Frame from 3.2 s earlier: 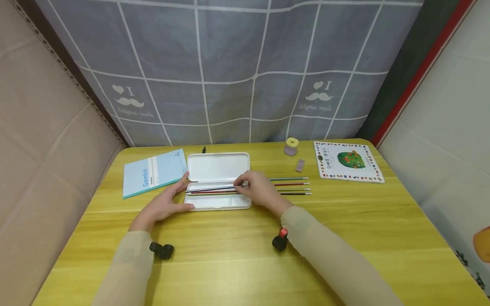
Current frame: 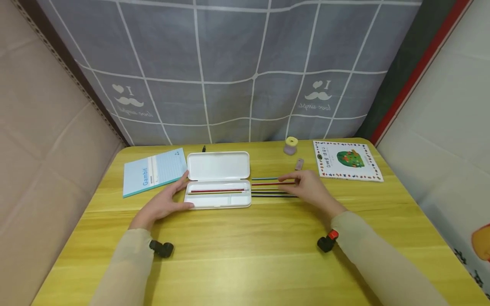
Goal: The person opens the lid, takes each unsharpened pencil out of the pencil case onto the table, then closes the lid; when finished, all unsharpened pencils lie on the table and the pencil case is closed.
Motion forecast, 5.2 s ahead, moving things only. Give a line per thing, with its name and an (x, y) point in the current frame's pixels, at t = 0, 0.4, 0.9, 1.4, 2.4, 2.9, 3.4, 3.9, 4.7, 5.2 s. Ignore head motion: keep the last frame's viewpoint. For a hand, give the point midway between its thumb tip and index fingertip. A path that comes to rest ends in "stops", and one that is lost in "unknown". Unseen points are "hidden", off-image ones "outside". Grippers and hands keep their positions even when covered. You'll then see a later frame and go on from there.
red pencil: (218, 190) (218, 190) (218, 190) (218, 190) (218, 190) (216, 191) (215, 188) (227, 183) (251, 181) (267, 188)
right hand: (279, 185) (259, 185) (245, 189) (239, 188) (238, 189) (238, 190) (238, 189) (250, 186) (274, 183) (289, 190)

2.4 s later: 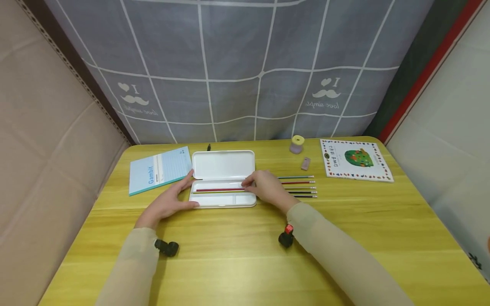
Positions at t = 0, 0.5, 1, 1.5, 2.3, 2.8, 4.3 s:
red pencil: (223, 190) (221, 191) (220, 188) (231, 183) (256, 182) (272, 189) (287, 202)
right hand: (243, 189) (243, 190) (243, 189) (255, 186) (280, 183) (295, 190) (308, 202)

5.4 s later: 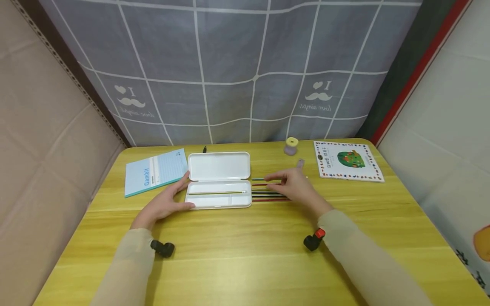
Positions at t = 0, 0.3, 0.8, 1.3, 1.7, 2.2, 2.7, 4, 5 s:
yellow pencil: (218, 193) (218, 193) (217, 193) (218, 191) (219, 191) (221, 185) (240, 186) (284, 202) (283, 206)
right hand: (266, 184) (251, 187) (239, 189) (237, 190) (238, 190) (243, 184) (264, 181) (306, 200) (303, 208)

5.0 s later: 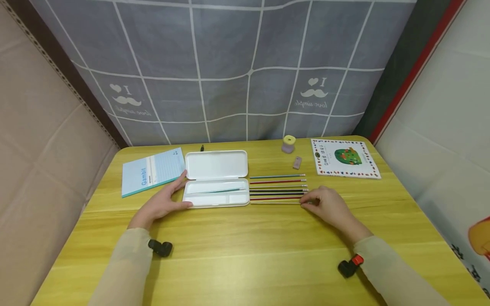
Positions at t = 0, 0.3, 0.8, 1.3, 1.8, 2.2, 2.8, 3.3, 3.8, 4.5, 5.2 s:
teal pencil: (217, 191) (217, 191) (217, 191) (217, 191) (216, 191) (217, 191) (219, 186) (234, 186) (259, 190) (282, 205) (282, 209)
right hand: (301, 205) (298, 198) (274, 183) (246, 185) (232, 187) (233, 188) (236, 187) (258, 185) (282, 191) (305, 206) (303, 212)

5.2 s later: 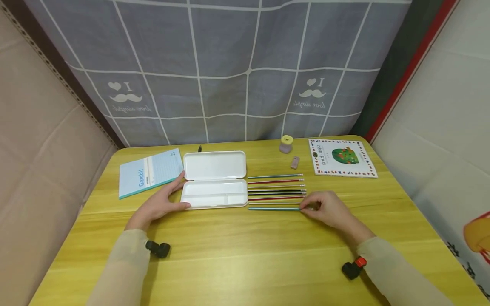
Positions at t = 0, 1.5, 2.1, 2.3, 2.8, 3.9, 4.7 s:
white pencil case: (214, 180) (214, 180) (214, 180) (214, 181) (213, 187) (214, 192) (213, 192)
right hand: (301, 211) (259, 182) (244, 179) (244, 179) (244, 186) (243, 210) (242, 211)

